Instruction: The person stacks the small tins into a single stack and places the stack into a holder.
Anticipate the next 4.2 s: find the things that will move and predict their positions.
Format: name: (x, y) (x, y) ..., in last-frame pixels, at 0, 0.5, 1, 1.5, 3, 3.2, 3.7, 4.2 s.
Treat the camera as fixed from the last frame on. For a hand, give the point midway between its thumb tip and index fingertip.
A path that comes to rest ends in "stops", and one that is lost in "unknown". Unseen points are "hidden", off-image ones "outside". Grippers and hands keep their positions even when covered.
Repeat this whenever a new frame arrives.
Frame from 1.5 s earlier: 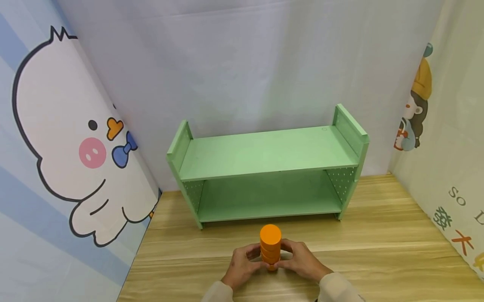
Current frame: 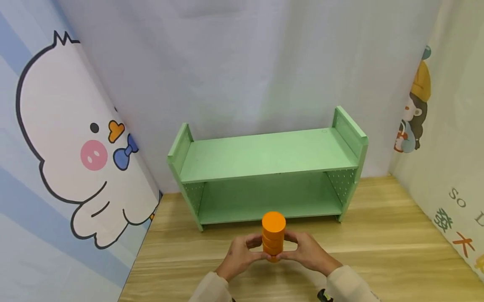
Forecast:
stack of orange round tins: (273, 237) (275, 230) (275, 223) (273, 218) (268, 194) (267, 189) (268, 176) (266, 158)
left hand: (267, 240) (268, 234) (268, 229) (267, 225) (262, 205) (262, 200) (262, 189) (260, 174)
right hand: (269, 239) (271, 233) (270, 228) (270, 224) (265, 203) (265, 199) (266, 188) (264, 171)

